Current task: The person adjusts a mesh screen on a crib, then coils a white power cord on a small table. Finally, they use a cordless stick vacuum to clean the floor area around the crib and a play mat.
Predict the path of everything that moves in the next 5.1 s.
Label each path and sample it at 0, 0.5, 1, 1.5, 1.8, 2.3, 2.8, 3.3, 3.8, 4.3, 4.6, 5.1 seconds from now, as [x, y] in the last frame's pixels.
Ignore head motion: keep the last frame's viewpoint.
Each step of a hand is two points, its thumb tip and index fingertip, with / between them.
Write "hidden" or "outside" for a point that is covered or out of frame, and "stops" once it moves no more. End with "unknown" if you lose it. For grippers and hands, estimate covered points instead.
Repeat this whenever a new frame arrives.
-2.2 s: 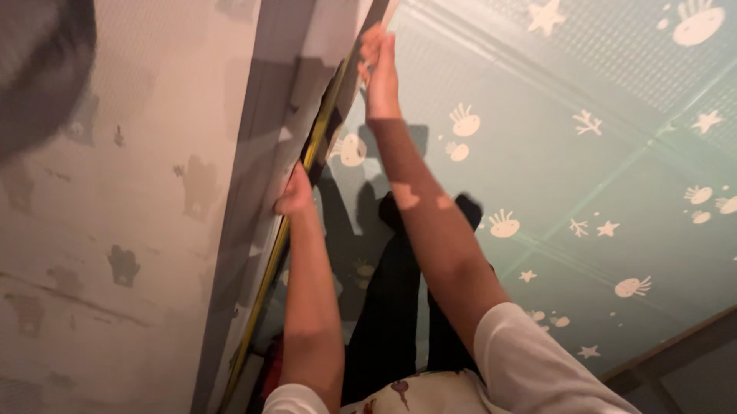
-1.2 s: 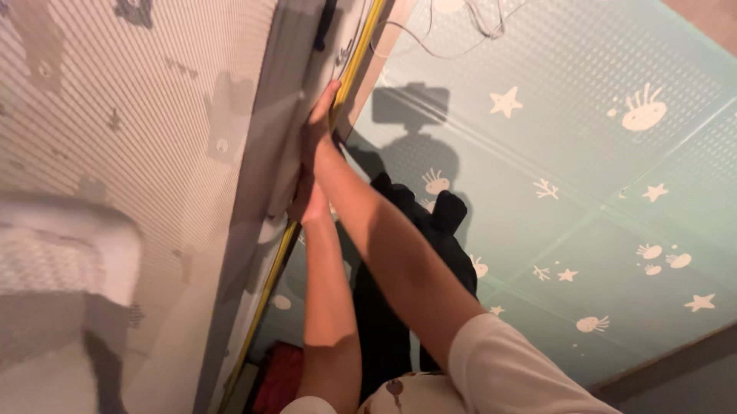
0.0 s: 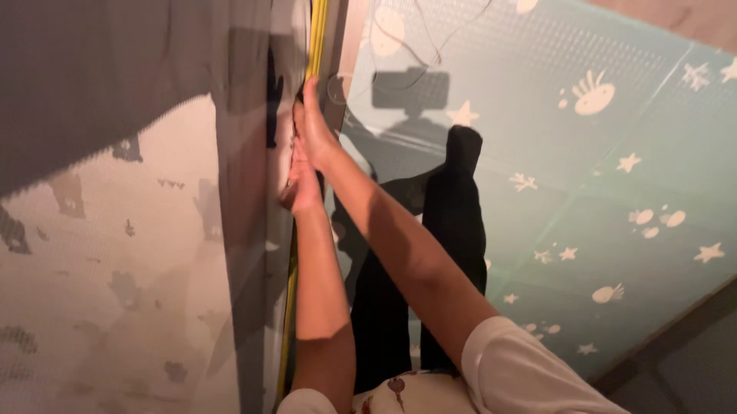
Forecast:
bear-print mattress sheet: [127, 265] [135, 299] outside stops
left hand: [275, 171]/[280, 138] [274, 151]/[280, 117] [357, 112]/[375, 99] [364, 71]/[372, 66] outside unknown
right hand: [315, 79]/[295, 97] [309, 67]/[289, 101] [414, 109]/[393, 127] outside outside unknown

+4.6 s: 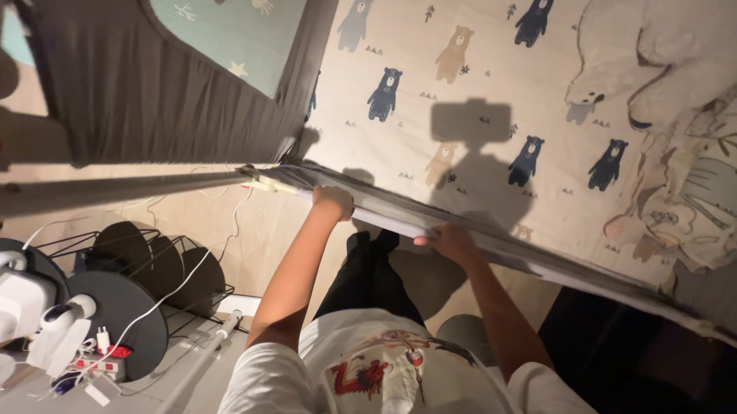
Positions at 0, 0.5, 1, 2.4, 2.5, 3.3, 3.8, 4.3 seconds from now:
grey mesh crib guard rail: [472, 245] [490, 247] [497, 244] [593, 299] [592, 303] [524, 252] [466, 221] [486, 236]
left hand: [344, 210]/[344, 208] [415, 246]/[417, 239] [483, 270]/[475, 252] [659, 380]/[623, 342] [672, 390]/[640, 346] [495, 289]/[492, 269] [277, 189]/[280, 186] [264, 218]/[263, 229]
right hand: [415, 243]/[431, 236] [431, 263]/[441, 244] [571, 300]/[590, 292] outside outside [556, 337]/[573, 314] [376, 258]/[394, 228] [392, 315]/[422, 294]

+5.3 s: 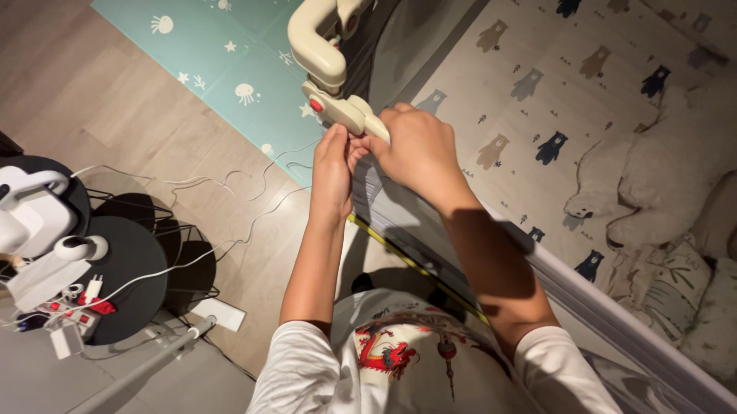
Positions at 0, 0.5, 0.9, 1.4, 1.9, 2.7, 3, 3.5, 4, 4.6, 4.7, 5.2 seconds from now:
grey mesh crib guard rail: [507, 265] [523, 246] [418, 192] stops
bear-print mattress sheet: [541, 138] [541, 138] [541, 138] [541, 138] [475, 288] [454, 274] [451, 273] [448, 283] [471, 294] [471, 297] [479, 302] [510, 325]
left hand: [340, 124]/[363, 123] [342, 127]/[363, 137] [334, 157]/[343, 144] [401, 297]/[407, 295] [415, 259]/[425, 253] [425, 254]/[429, 254] [420, 256]/[424, 256] [422, 267]/[414, 265] [458, 285]/[453, 291] [459, 305]/[469, 291] [456, 310]/[463, 299] [499, 332]/[498, 322]
right hand: [371, 138]/[383, 131] [377, 132]/[387, 126] [368, 217]/[367, 192] [437, 317]/[438, 312] [453, 284]/[461, 278] [454, 281]/[457, 281] [452, 272]/[453, 278] [445, 284]/[444, 289] [486, 311]/[483, 309] [490, 313]/[484, 312] [490, 311]/[484, 311] [498, 340]/[502, 338]

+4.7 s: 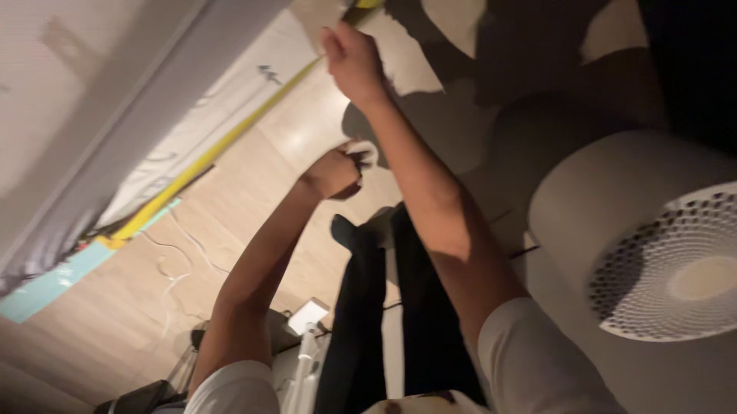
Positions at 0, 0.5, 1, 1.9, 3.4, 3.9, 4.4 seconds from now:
bear-print mattress sheet: [236, 103] [302, 37] [322, 11] [256, 73] [160, 184] [169, 177] [214, 132]
left hand: [312, 111]/[295, 85] [369, 34]/[357, 18] outside [268, 110]/[276, 102] [173, 190]/[177, 192] [161, 188]/[185, 171] [140, 191]/[150, 152]
right hand: [323, 35]/[328, 45] [439, 0]/outside outside [372, 9]/[375, 14] [287, 102]/[294, 117] unknown

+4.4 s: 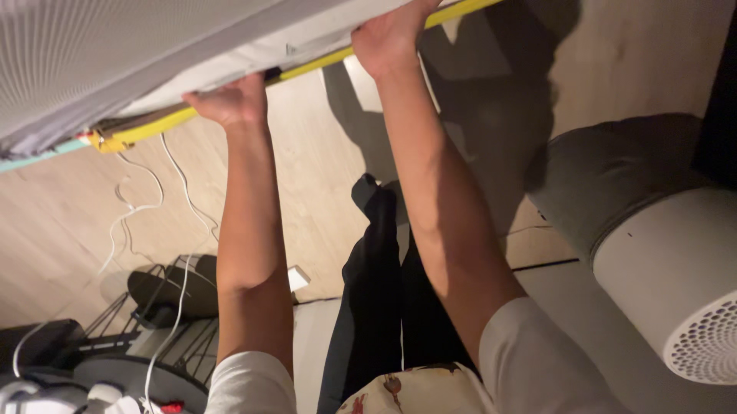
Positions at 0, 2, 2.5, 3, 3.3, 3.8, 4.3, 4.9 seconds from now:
bear-print mattress sheet: [305, 44] outside outside outside outside [320, 28] [281, 43] [258, 51]
left hand: [176, 85]/[200, 38] outside outside outside outside [205, 93]/[233, 62] [144, 103]/[177, 60] [130, 120]/[166, 75]

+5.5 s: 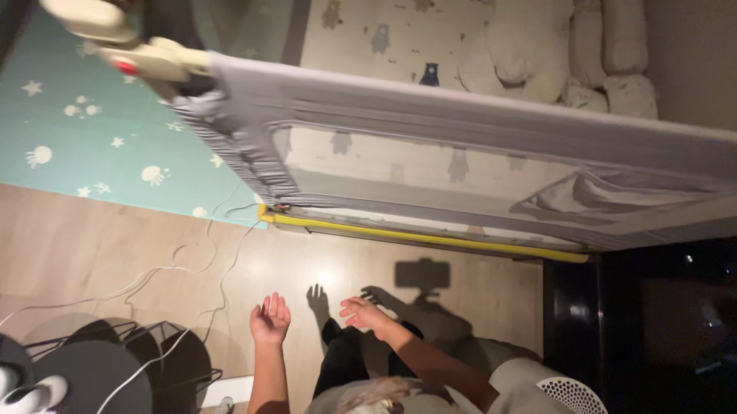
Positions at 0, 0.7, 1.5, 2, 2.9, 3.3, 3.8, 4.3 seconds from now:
white power cord: [207, 334] [207, 334] [207, 334] [207, 334] [207, 334] [207, 334] [207, 334] [155, 326]
left hand: [257, 300]/[269, 290] [244, 303]/[251, 299] outside outside outside outside outside outside
right hand: [346, 302]/[341, 304] [323, 263]/[322, 270] outside [145, 389]/[149, 391] outside outside outside outside

